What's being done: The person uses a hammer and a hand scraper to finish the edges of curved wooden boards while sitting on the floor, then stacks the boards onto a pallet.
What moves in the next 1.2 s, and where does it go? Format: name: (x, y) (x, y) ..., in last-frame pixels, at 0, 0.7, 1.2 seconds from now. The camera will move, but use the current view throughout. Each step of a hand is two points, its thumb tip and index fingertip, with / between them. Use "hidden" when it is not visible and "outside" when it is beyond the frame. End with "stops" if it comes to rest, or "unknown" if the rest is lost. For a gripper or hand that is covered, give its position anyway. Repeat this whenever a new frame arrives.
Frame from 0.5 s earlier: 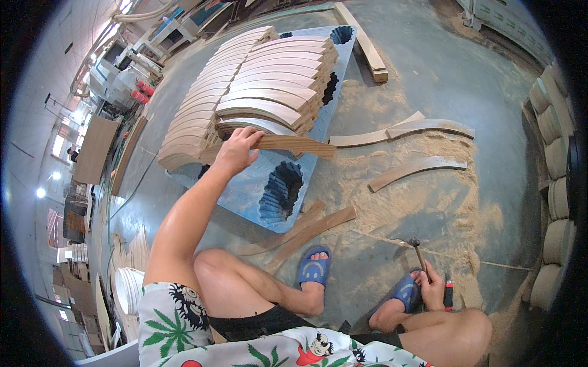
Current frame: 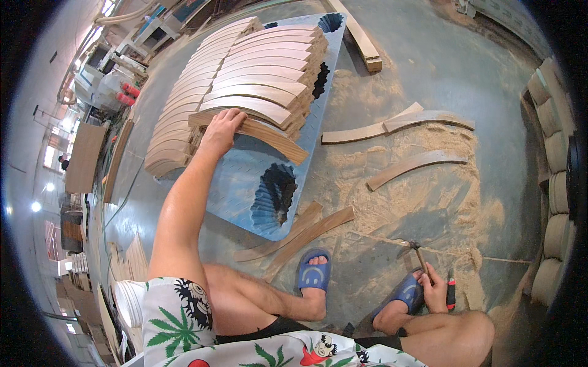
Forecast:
curved wooden board: (252, 128) (269, 160) (259, 188)
left hand: (230, 130)/(244, 115) (243, 159)/(255, 144) (237, 188)/(247, 169)

